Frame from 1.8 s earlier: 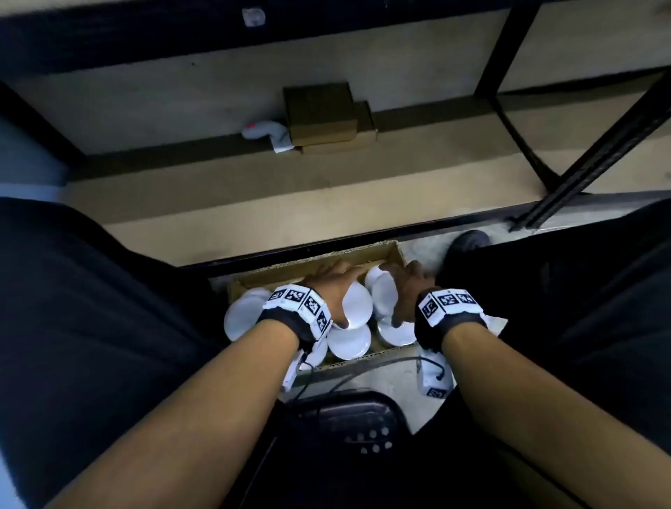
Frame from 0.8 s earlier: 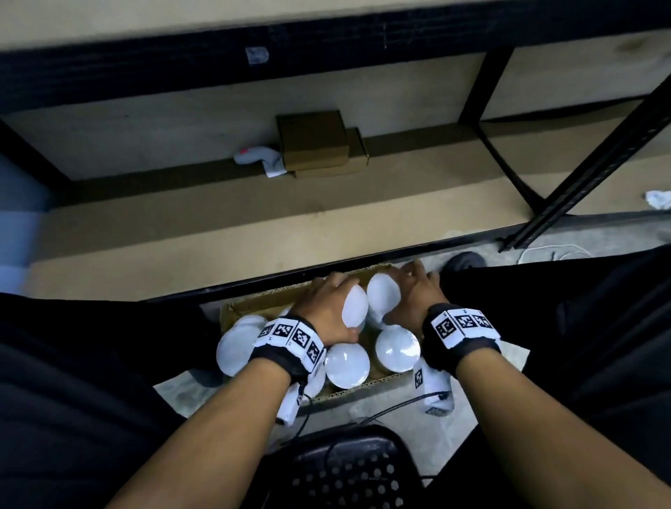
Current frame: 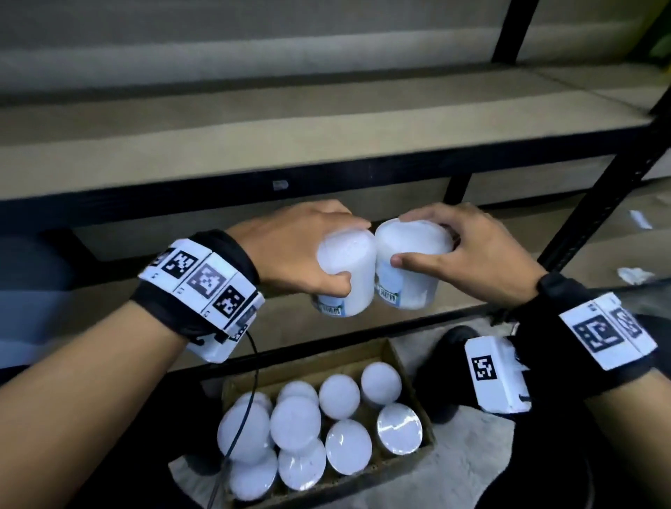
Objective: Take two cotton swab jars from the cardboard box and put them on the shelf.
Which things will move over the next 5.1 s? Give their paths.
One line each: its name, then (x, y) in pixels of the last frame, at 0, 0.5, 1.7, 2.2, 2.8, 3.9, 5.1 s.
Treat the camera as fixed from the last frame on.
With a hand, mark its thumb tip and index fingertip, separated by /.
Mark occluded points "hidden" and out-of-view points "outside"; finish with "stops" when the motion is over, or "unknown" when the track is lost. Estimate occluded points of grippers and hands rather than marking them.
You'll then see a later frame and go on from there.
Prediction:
white cotton swab jar: (346, 271) (345, 150) (355, 111) (354, 112) (350, 93) (351, 76) (344, 68)
white cotton swab jar: (410, 263) (429, 139) (425, 104) (421, 105) (406, 88) (397, 71) (394, 64)
left hand: (346, 281)/(370, 229) (353, 138)/(390, 88) (369, 101)/(378, 72) (370, 90)/(382, 67) (361, 78)/(371, 58) (354, 66)/(366, 44) (337, 249)/(341, 241)
right hand: (393, 261)/(400, 220) (409, 119)/(418, 92) (423, 95)/(414, 67) (436, 86)/(409, 67) (412, 81)/(394, 61) (405, 58)/(386, 43) (363, 250)/(367, 239)

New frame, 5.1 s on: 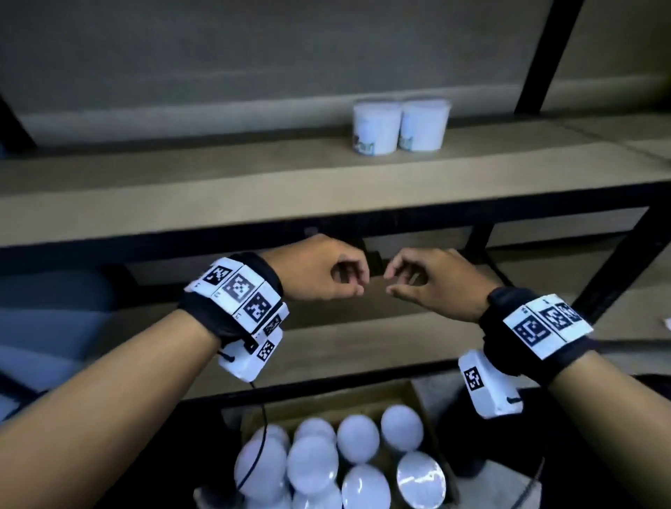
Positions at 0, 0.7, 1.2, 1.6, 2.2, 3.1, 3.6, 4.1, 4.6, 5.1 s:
white cotton swab jar: (261, 465) (261, 465) (267, 465) (268, 467) (261, 427) (255, 287) (251, 194) (268, 176) stops
white cotton swab jar: (312, 463) (312, 463) (306, 461) (307, 462) (309, 417) (331, 281) (345, 193) (341, 174) stops
left hand: (362, 293)/(366, 285) (267, 463)/(279, 412) (266, 507)/(280, 425) (265, 506)/(279, 439) (257, 454)/(277, 391) (249, 305)/(283, 243) (254, 185)/(288, 142) (270, 154)/(295, 133) (278, 159)/(289, 140) (281, 155)/(293, 137)
right hand: (387, 294)/(391, 283) (304, 474)/(308, 411) (302, 503)/(304, 422) (306, 501)/(311, 427) (303, 446)/(311, 383) (322, 291)/(316, 239) (332, 180)/(327, 146) (326, 156)/(326, 132) (327, 164)/(316, 140) (339, 155)/(318, 140)

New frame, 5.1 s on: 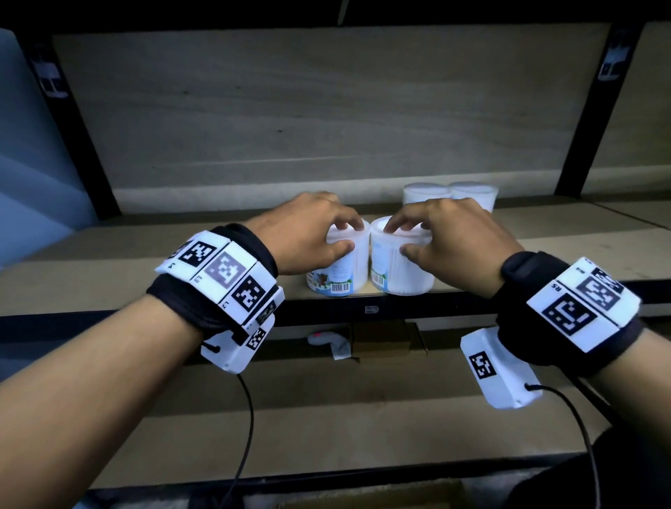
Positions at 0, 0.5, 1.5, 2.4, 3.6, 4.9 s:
white cotton swab jar: (340, 259) (341, 240) (339, 219) (334, 207) stops
white cotton swab jar: (402, 256) (397, 240) (384, 217) (380, 208) stops
left hand: (354, 241)/(363, 224) (356, 227)/(363, 212) (349, 203)/(355, 189) (340, 217)/(349, 188) (390, 400)/(397, 398) outside
right hand: (408, 243)/(387, 228) (402, 228)/(385, 217) (387, 205)/(375, 194) (398, 197)/(379, 181) (441, 417)/(428, 412) outside/(438, 508)

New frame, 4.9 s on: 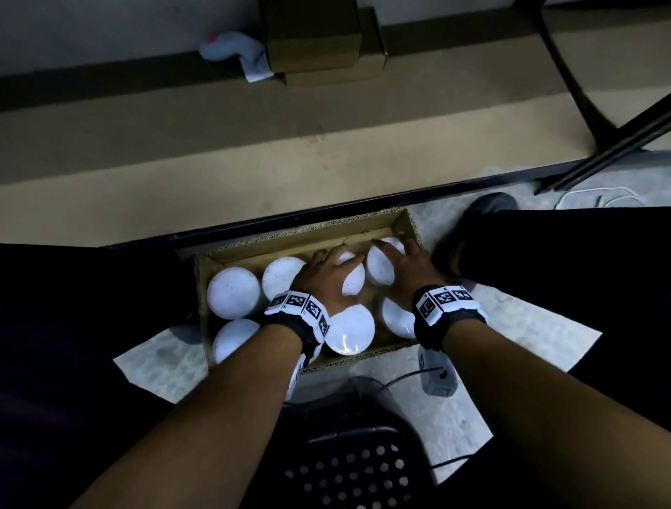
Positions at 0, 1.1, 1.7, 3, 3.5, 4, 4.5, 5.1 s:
white cotton swab jar: (351, 274) (344, 275) (290, 253) hidden hidden hidden hidden hidden
white cotton swab jar: (384, 261) (378, 259) (361, 216) hidden hidden hidden hidden hidden
left hand: (358, 295)/(362, 253) (348, 301)/(348, 241) (306, 256)/(306, 176) unknown
right hand: (379, 282)/(378, 237) (375, 282)/(381, 226) (349, 226)/(346, 164) unknown

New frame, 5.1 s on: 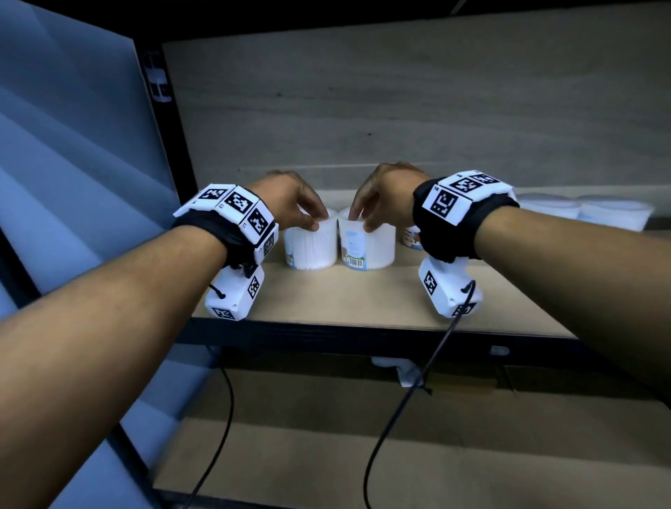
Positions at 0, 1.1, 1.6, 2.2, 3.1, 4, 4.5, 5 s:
white cotton swab jar: (311, 240) (327, 226) stops
white cotton swab jar: (367, 240) (374, 226) (377, 219) stops
left hand: (316, 225)/(324, 215) (329, 209)/(339, 199) (340, 245)/(347, 209) (443, 379)/(443, 365) outside outside outside outside
right hand: (367, 225)/(352, 217) (377, 206)/(361, 207) (423, 220)/(403, 206) (516, 353)/(526, 343) outside outside outside outside

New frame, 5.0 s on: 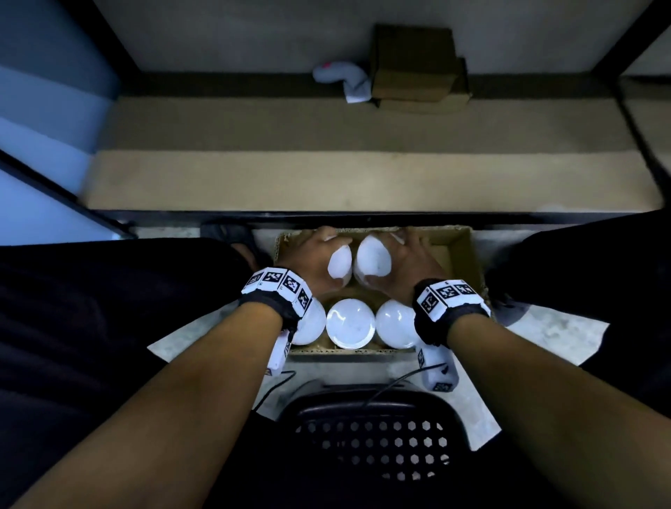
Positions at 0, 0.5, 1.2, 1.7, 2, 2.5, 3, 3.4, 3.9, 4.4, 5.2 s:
white cotton swab jar: (340, 263) (391, 230) hidden hidden hidden hidden outside outside outside outside outside
white cotton swab jar: (372, 260) (446, 224) hidden hidden hidden hidden hidden outside outside outside outside
left hand: (345, 284)/(347, 240) (390, 243)/(400, 190) unknown
right hand: (365, 277)/(375, 232) (423, 227)/(431, 183) unknown

